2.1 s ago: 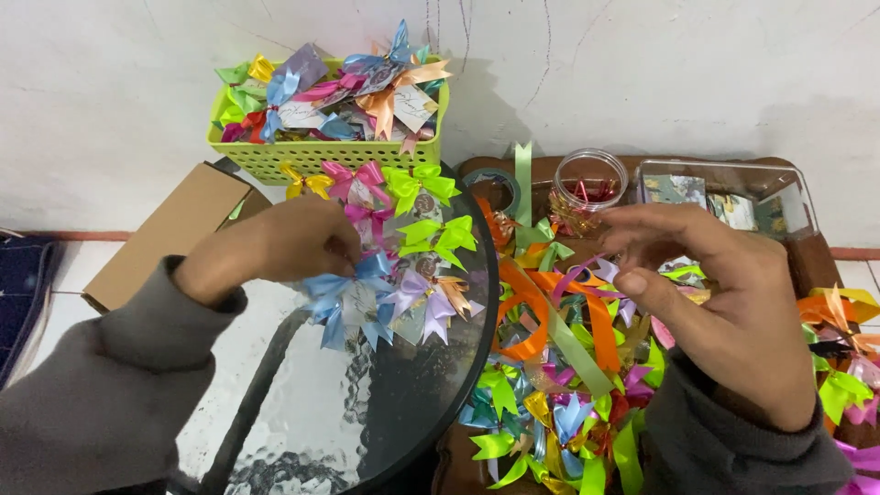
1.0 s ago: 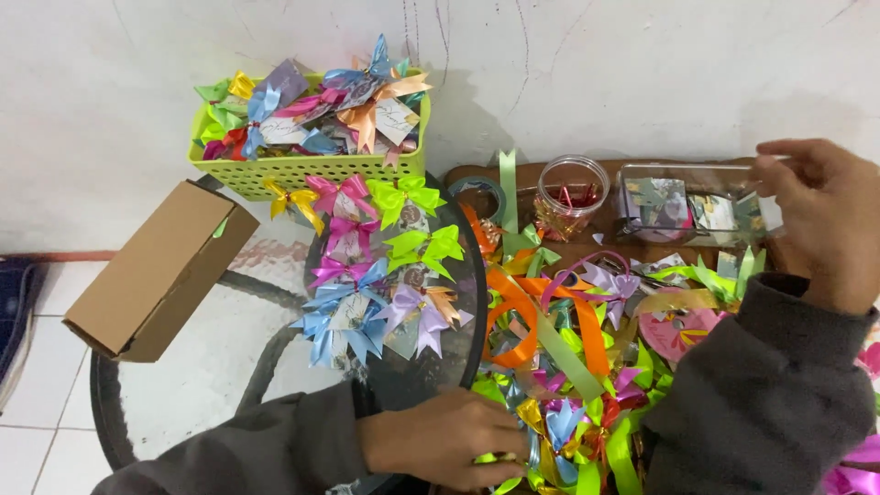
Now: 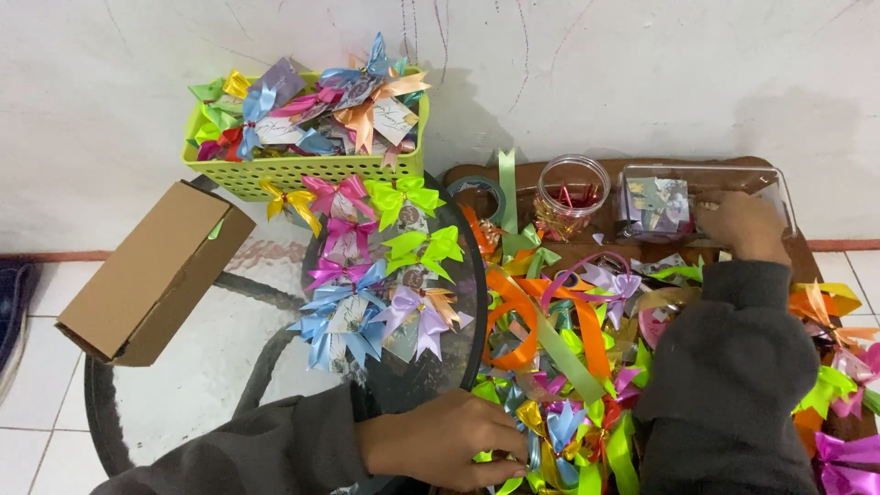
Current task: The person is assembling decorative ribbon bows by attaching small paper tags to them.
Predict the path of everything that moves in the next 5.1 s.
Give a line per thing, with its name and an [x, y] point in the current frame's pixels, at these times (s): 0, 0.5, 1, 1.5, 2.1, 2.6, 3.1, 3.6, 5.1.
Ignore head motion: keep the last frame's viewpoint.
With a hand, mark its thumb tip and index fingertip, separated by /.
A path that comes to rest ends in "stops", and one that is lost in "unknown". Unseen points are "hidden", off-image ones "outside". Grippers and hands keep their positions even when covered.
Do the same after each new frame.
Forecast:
small printed paper tag: hidden hidden hidden [573, 299] [514, 347] [496, 337] [476, 311] [472, 321] [465, 332]
left hand: [517, 472]/[534, 466] [517, 471]/[531, 465] [515, 460]/[537, 453] [508, 388]/[519, 347] [498, 359]/[503, 357] [490, 350]/[489, 352] [479, 336]/[486, 342] [477, 331]/[450, 351] [474, 333]/[438, 351]
right hand: [695, 204]/[698, 196] [727, 215]/[733, 221] [750, 186]/[750, 180] [579, 285]/[565, 280] [525, 335]/[495, 312] [518, 356]/[504, 345] [503, 346]/[501, 334] [547, 273]/[540, 274] [550, 257]/[552, 240]

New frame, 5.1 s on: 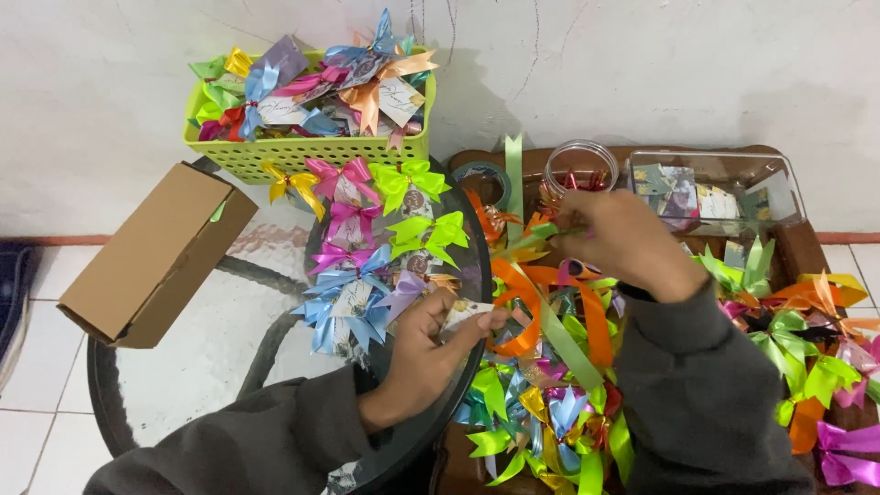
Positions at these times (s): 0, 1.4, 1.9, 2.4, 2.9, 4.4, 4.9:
small printed paper tag: [470, 318] [534, 327] [536, 304] [486, 242] [471, 240] [480, 289] [485, 285]
pale green ribbon bow: [539, 238] [624, 325] [620, 316] [572, 230] [565, 246] [554, 244] [554, 244]
neon green ribbon bow: [491, 386] [491, 386] [491, 386] [491, 386] [491, 386] hidden [526, 424]
left hand: [480, 318]/[443, 336] [555, 341]/[583, 290] [553, 297]/[568, 290] [535, 253]/[557, 224] [520, 249]/[543, 225] [545, 307]/[560, 296] [542, 292]/[567, 286]
right hand: [556, 243]/[558, 227] [569, 321]/[592, 298] [571, 312]/[588, 294] [585, 216]/[585, 208] [567, 221]/[585, 210] [491, 392]/[489, 381] [525, 408]/[544, 409]

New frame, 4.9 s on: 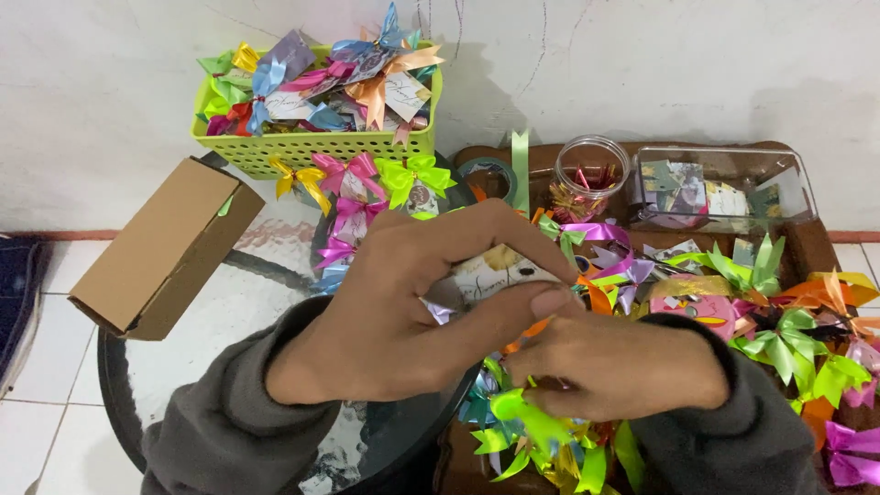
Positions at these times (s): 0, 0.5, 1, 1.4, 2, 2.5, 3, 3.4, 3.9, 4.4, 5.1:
small printed paper tag: [488, 275] [504, 262] [522, 267] [526, 278] [512, 272] [499, 266] [498, 277] [535, 315] [529, 318] [522, 321] [524, 340]
neon green ribbon bow: [529, 417] [640, 255] [611, 264] [609, 261] [610, 258] [591, 276] [599, 280] [598, 291] [622, 293] [618, 302] [642, 340]
left hand: [545, 281]/[569, 276] [556, 284]/[581, 249] [573, 283]/[566, 245] [566, 285]/[576, 246] [572, 272]/[592, 244] [580, 296]/[591, 251] [585, 281]/[593, 264] [574, 315]/[589, 279] [572, 318]/[607, 302] [588, 320]/[595, 288] [593, 331]/[597, 307]
right hand: [529, 401]/[548, 402] [655, 245]/[644, 209] [598, 289]/[609, 245] [600, 271]/[610, 237] [615, 259]/[636, 232] [623, 281]/[655, 236] [606, 285]/[627, 265] [608, 282]/[621, 278] [634, 279]/[623, 280] [620, 300]/[636, 272] [600, 338]/[620, 313]

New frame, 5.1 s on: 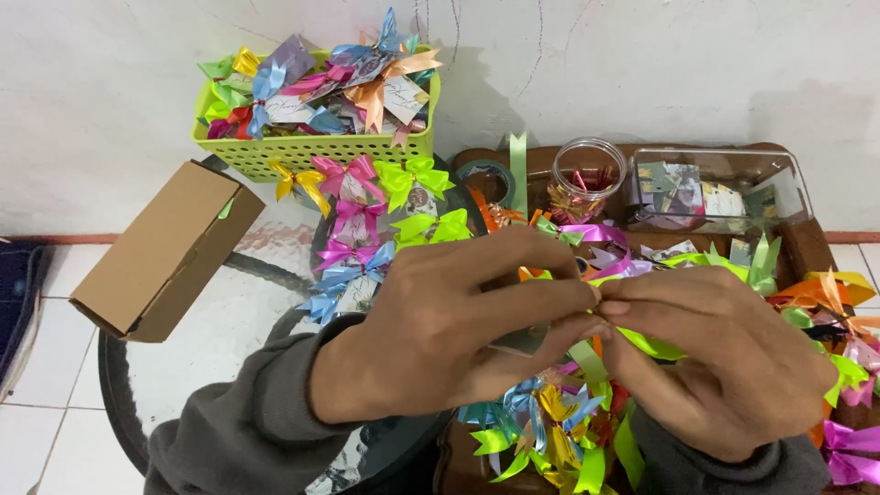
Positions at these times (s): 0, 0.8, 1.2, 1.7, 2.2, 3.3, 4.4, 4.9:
small printed paper tag: [521, 337] [478, 288] [497, 301] [498, 287] [516, 290] [524, 231] [592, 242] [613, 238]
neon green ribbon bow: [628, 327] [603, 320] [613, 318] [590, 267] [594, 263] [602, 274] [603, 259] [607, 257]
left hand: [588, 328]/[592, 305] [552, 288]/[585, 263] [562, 313]/[584, 276] [557, 280]/[573, 234] [555, 285]/[578, 233] [551, 240]/[567, 223] [556, 280]/[568, 235] [567, 291]/[584, 243]
right hand: [596, 335]/[615, 310] [616, 309]/[618, 271] [576, 299]/[569, 284] [580, 289]/[586, 244] [583, 283]/[581, 261] [604, 283]/[604, 260] [609, 270]/[609, 229] [617, 266]/[620, 229]

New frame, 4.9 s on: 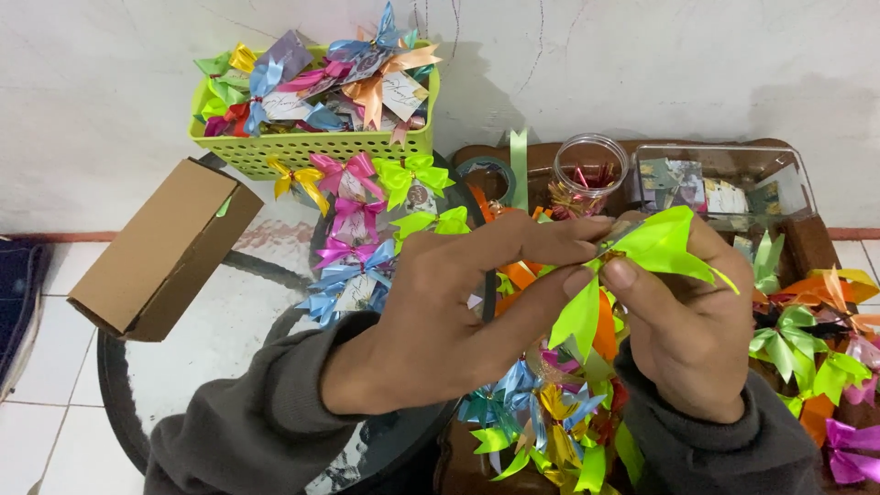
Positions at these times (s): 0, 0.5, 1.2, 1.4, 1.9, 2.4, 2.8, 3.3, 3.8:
small printed paper tag: [616, 237] [619, 232] [608, 224] [580, 229] [546, 231] [595, 294] [597, 300] [592, 258] [606, 270]
neon green ribbon bow: [609, 256] [612, 255] [606, 247] [623, 248] [667, 237] [682, 310] [682, 319] [613, 321] [581, 317]
left hand: [569, 291]/[586, 242] [569, 287]/[589, 261] [550, 261]/[567, 230] [535, 259]/[548, 219] [515, 208]/[521, 168] [557, 276]/[559, 227] [558, 287]/[576, 246] [561, 283]/[580, 240] [559, 288]/[596, 251]
right hand: [620, 265]/[623, 228] [615, 265]/[622, 242] [619, 256]/[625, 234] [639, 253]/[631, 226] [675, 246]/[693, 215] [624, 317]/[673, 265] [628, 314]/[675, 277] [589, 343]/[647, 316] [613, 306]/[623, 288]

